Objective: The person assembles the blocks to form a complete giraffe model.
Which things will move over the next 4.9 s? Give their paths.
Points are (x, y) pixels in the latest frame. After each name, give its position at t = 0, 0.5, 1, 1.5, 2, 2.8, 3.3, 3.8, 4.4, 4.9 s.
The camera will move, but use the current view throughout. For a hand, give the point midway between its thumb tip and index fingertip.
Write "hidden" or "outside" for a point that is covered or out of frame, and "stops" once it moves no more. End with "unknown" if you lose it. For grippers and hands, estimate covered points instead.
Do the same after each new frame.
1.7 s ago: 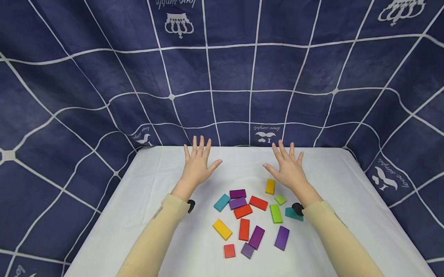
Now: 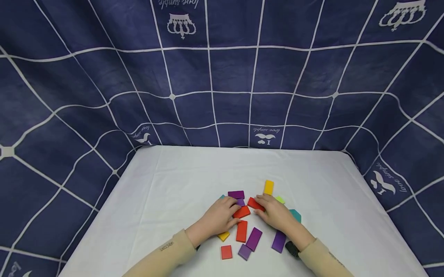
red rectangular block: (256, 204) (255, 204) (257, 213) stops
left hand: (237, 216) (238, 217) (237, 218) (237, 218) (239, 218) (238, 236) (237, 230) (240, 226) stops
right hand: (253, 207) (254, 207) (254, 217) stops

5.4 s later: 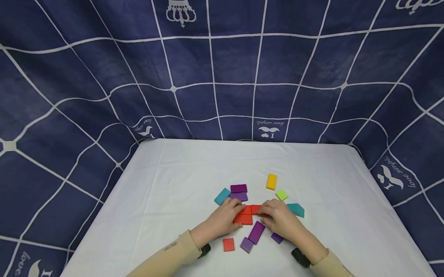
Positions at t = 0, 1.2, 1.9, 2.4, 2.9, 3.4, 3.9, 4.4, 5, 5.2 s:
magenta-purple rectangular block: (257, 232) (262, 227) (261, 220) stops
violet rectangular block: (239, 196) (239, 196) (239, 196) (239, 196) (239, 196) (241, 198) (243, 196) (239, 191) (240, 233) (238, 237)
left hand: (242, 219) (242, 219) (242, 219) (242, 220) (243, 219) (236, 200) (240, 200) (237, 195) (238, 239) (236, 244)
right hand: (257, 221) (260, 232) (260, 225) (256, 219) stops

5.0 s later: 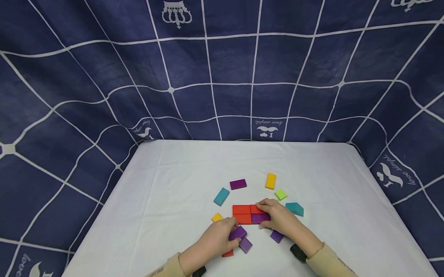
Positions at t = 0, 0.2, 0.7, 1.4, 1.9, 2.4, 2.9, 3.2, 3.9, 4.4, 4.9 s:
small red square block: (228, 253) (228, 253) (228, 253) (228, 253) (228, 253) (228, 253) (228, 253) (228, 253) (226, 263) (235, 261) (236, 256)
left hand: (236, 239) (235, 244) (236, 243) (237, 243) (240, 227) (242, 230) unknown

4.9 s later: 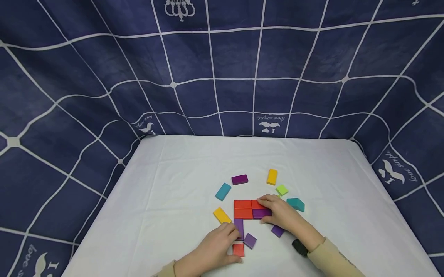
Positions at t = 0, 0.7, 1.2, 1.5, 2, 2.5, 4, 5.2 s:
yellow rectangular block: (222, 215) (222, 215) (223, 217) (224, 217) (225, 216) (223, 211) (228, 206) (223, 206)
left hand: (240, 255) (241, 250) (220, 217) (223, 218) (226, 216) (223, 214) (227, 209) (223, 192)

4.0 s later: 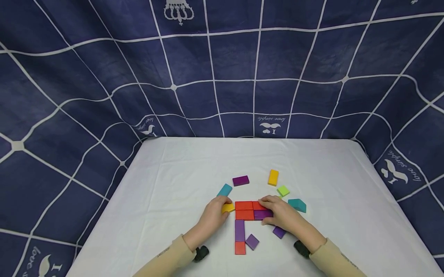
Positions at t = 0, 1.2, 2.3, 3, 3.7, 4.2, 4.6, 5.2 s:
teal rectangular block: (225, 191) (226, 189) (265, 250) stops
left hand: (228, 211) (224, 193) (265, 255) (252, 225) (239, 230) (241, 233) unknown

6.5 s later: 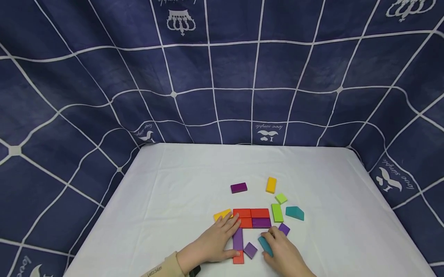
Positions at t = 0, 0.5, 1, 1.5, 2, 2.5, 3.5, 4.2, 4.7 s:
teal rectangular block: (265, 245) (269, 248) (268, 243) (270, 239) (269, 238) stops
small purple square block: (250, 250) (250, 250) (250, 250) (250, 250) (250, 250) (250, 250) (251, 249) (274, 261) (275, 260)
right hand: (260, 251) (265, 257) (265, 251) (267, 246) (267, 244) (267, 243) (246, 255) (270, 272) (272, 270)

